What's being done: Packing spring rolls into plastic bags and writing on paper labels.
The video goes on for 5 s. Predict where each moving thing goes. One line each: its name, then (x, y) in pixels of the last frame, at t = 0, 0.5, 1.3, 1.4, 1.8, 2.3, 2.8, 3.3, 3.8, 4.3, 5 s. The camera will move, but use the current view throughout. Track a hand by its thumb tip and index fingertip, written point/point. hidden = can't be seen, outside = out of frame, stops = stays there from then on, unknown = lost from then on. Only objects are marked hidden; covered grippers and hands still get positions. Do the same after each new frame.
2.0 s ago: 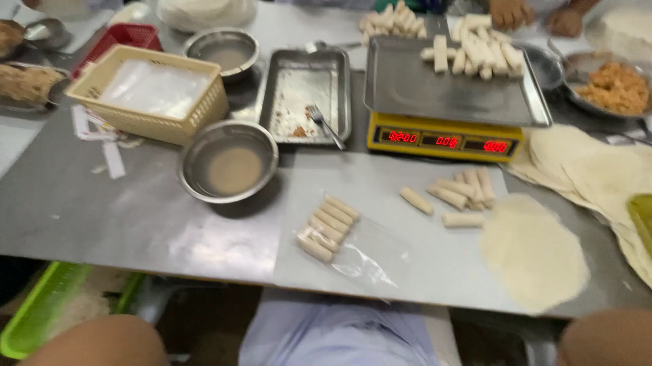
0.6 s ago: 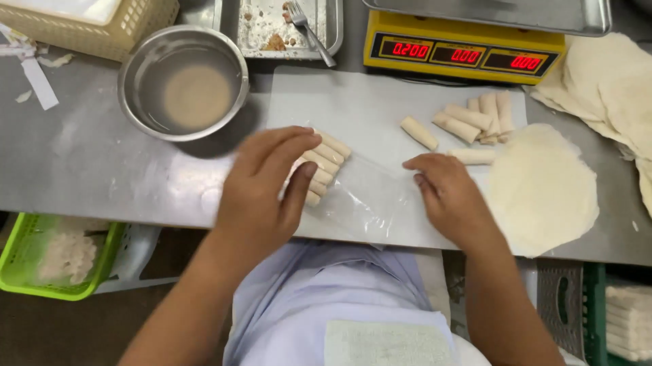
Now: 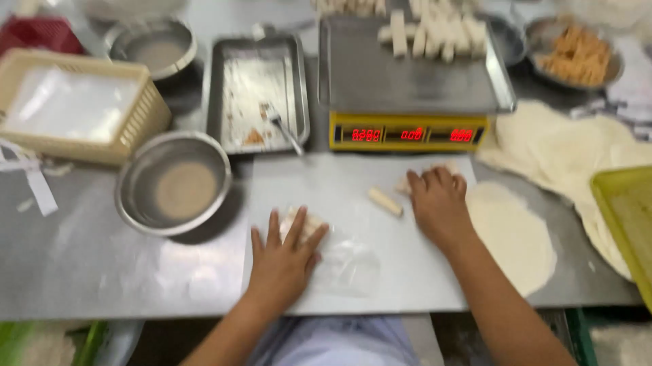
clear plastic bag of spring rolls: (328, 249) (316, 229) (291, 218) stops
bunch of spring rolls: (420, 181) (364, 212) (392, 236) (396, 239) (385, 245) (391, 242) stops
spring roll: (433, 214) (433, 214) (433, 214) (433, 214) (433, 214) (433, 214) (433, 214) (433, 214) (428, 215) (395, 237) (400, 235)
spring roll: (441, 177) (441, 177) (441, 177) (441, 177) (441, 177) (441, 177) (441, 177) (441, 177) (441, 177) (441, 177) (401, 224)
left hand: (317, 254)/(322, 223) (312, 227)/(310, 199) (380, 249)/(374, 231) (378, 251)/(374, 238) (366, 248)/(367, 245) (386, 268)/(387, 239) (372, 240)/(379, 218) (374, 237)/(379, 217) (372, 231)/(380, 214) (384, 226)/(391, 211) (378, 217)/(382, 204)
right hand: (414, 190)/(411, 170) (366, 226)/(362, 199) (400, 241)/(401, 227) (406, 244)/(407, 231) (387, 258)/(390, 244) (412, 254)/(409, 244) (410, 267)/(410, 253) (386, 279)/(392, 249) (434, 230)/(431, 216) (406, 248)/(398, 239) (415, 234)/(409, 224)

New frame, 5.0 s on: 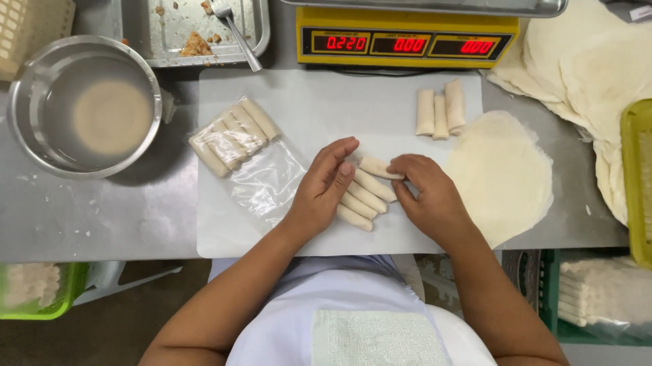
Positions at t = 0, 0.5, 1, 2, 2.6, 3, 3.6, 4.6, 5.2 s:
clear plastic bag of spring rolls: (250, 159) (250, 159) (250, 159) (250, 159) (250, 159) (250, 159) (250, 159) (236, 151) (252, 139)
bunch of spring rolls: (360, 205) (365, 213) (363, 210) (360, 204) (361, 208) (360, 208) (356, 206) (379, 200) (356, 202)
spring roll: (375, 186) (380, 195) (378, 190) (378, 187) (367, 182) (365, 185) (356, 185) (383, 183) (358, 185)
spring roll: (380, 168) (384, 182) (383, 176) (384, 176) (364, 169) (361, 173) (351, 171) (382, 171) (357, 173)
spring roll: (454, 104) (452, 104) (388, 160) (384, 159) (365, 156) (362, 159) (354, 157) (381, 159) (359, 161)
left hand: (349, 166)/(357, 147) (375, 177)/(378, 164) (365, 168)/(367, 151) (366, 217)/(375, 167) (347, 178)/(345, 127) (342, 187)/(344, 130) (342, 174)/(336, 135) (292, 171)/(293, 148) (287, 201)/(293, 190)
right hand: (396, 181)/(390, 169) (450, 124)/(462, 112) (409, 168)/(402, 159) (395, 165)/(387, 151) (409, 164)/(398, 142) (360, 237)/(363, 224) (340, 236)/(344, 163) (360, 220)/(381, 164) (342, 230)/(357, 170)

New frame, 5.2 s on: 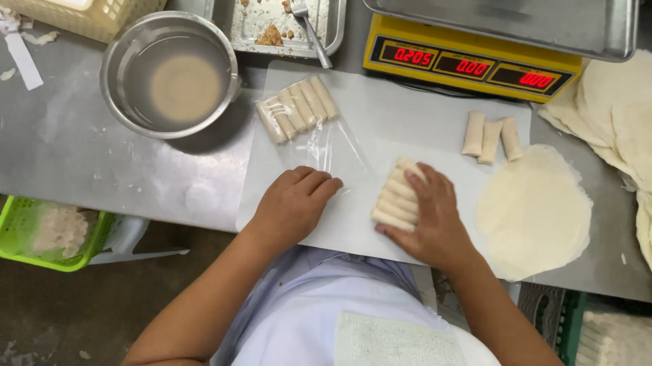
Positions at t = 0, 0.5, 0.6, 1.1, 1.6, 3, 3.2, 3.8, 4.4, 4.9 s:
clear plastic bag of spring rolls: (309, 129) (305, 126) (304, 128) (303, 127) (301, 129) (305, 133) (311, 142) (305, 144) (309, 147) (312, 140)
bunch of spring rolls: (397, 204) (350, 232) (350, 220) (346, 202) (333, 190) (321, 155) (323, 173) (306, 171) hidden hidden
spring roll: (402, 189) (345, 216) (348, 204) (352, 188) hidden hidden hidden hidden hidden hidden
spring roll: (403, 177) (357, 202) (351, 192) (357, 176) hidden hidden hidden hidden hidden hidden
spring roll: (409, 166) (356, 190) (356, 181) (365, 171) hidden (339, 154) (348, 161) hidden hidden hidden
left hand: (329, 192)/(337, 183) (334, 192)/(354, 182) (320, 194)/(336, 179) (314, 202)/(316, 193) (311, 202)/(311, 184) (349, 185)/(344, 179) (336, 217)/(325, 195) (301, 215)/(302, 215) (328, 196)/(316, 174) (350, 175)/(348, 173)
right hand: (378, 230)/(406, 173) (341, 258)/(346, 211) (339, 244)/(358, 197) (326, 229)/(360, 188) (322, 200)/(328, 180) (359, 191)/(360, 195) (369, 197)/(370, 198) (313, 194)/(329, 160) (356, 198)/(356, 177) (364, 197)/(361, 178)

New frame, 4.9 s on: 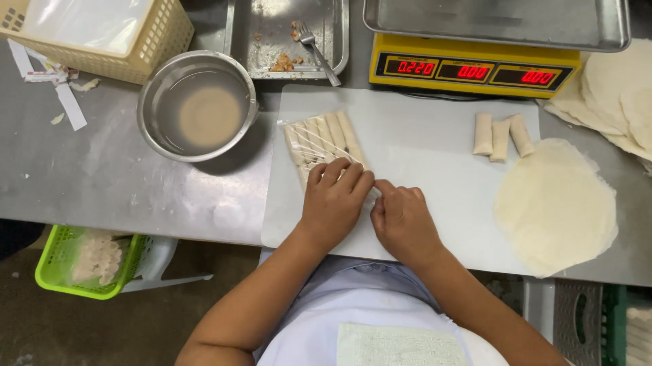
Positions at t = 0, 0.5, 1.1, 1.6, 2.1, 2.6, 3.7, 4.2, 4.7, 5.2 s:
clear plastic bag of spring rolls: (327, 153) (342, 168) (340, 170) (342, 179) (353, 186) (350, 180) (345, 177) (348, 183) (348, 177) (345, 172)
left hand: (366, 182)/(364, 180) (360, 233)/(364, 229) (362, 243)/(360, 241) (369, 256)/(371, 248) (354, 190)/(353, 182) (336, 195)/(343, 189) (346, 205)/(343, 199) (329, 206)/(334, 199) (377, 236)/(373, 224) (384, 195)/(389, 166)
right hand: (381, 203)/(376, 185) (369, 207)/(376, 175) (357, 215)/(365, 176) (365, 226)/(378, 178) (393, 204)/(410, 168) (405, 204)/(406, 186) (366, 221)/(376, 188) (389, 218)/(394, 186) (389, 207)/(400, 175) (407, 206)/(413, 201)

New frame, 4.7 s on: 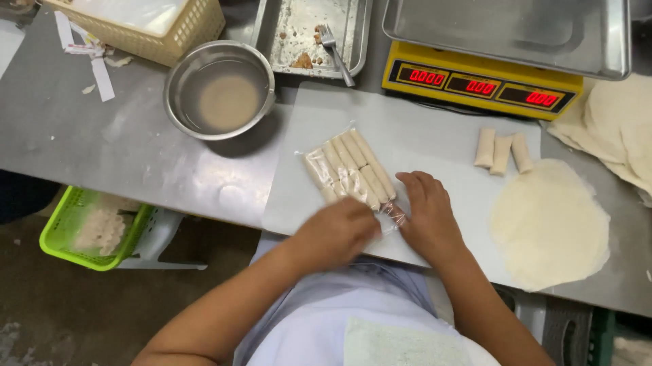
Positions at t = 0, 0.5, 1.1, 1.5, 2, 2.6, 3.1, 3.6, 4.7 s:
clear plastic bag of spring rolls: (350, 173) (348, 168) (353, 175) (343, 172) (346, 180) (415, 236) outside (492, 9) hidden
left hand: (371, 229)/(369, 218) (382, 193)/(390, 166) (392, 210)/(402, 165) (389, 224)/(403, 180) (375, 278)/(375, 241) (408, 185)/(419, 169) (319, 199)/(322, 195) (320, 203)/(320, 186) (334, 201)/(332, 194)
right hand: (387, 206)/(400, 176) (404, 206)/(409, 202) (406, 211)/(412, 213) (403, 217)/(407, 216) (399, 210)/(406, 189) (461, 186)/(449, 176) (534, 14)/(532, 19) (503, 101)/(527, 47) unknown

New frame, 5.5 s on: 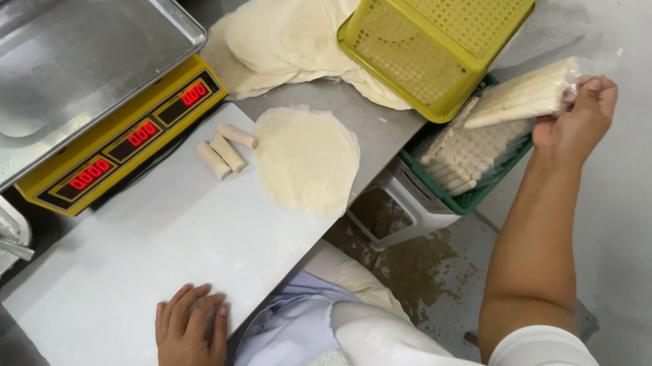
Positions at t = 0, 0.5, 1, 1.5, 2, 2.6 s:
clear plastic bag of spring rolls: (525, 96) (483, 111) (484, 129) (463, 145) hidden hidden
left hand: (220, 304)/(220, 298) (220, 306)/(219, 298) (220, 306)/(219, 298) (214, 315)/(212, 307) outside outside
right hand: (592, 81)/(583, 89) (495, 100)/(488, 97) (452, 109)/(473, 84) (477, 121)/(478, 117) (221, 313)/(194, 299) (225, 298)/(208, 287)

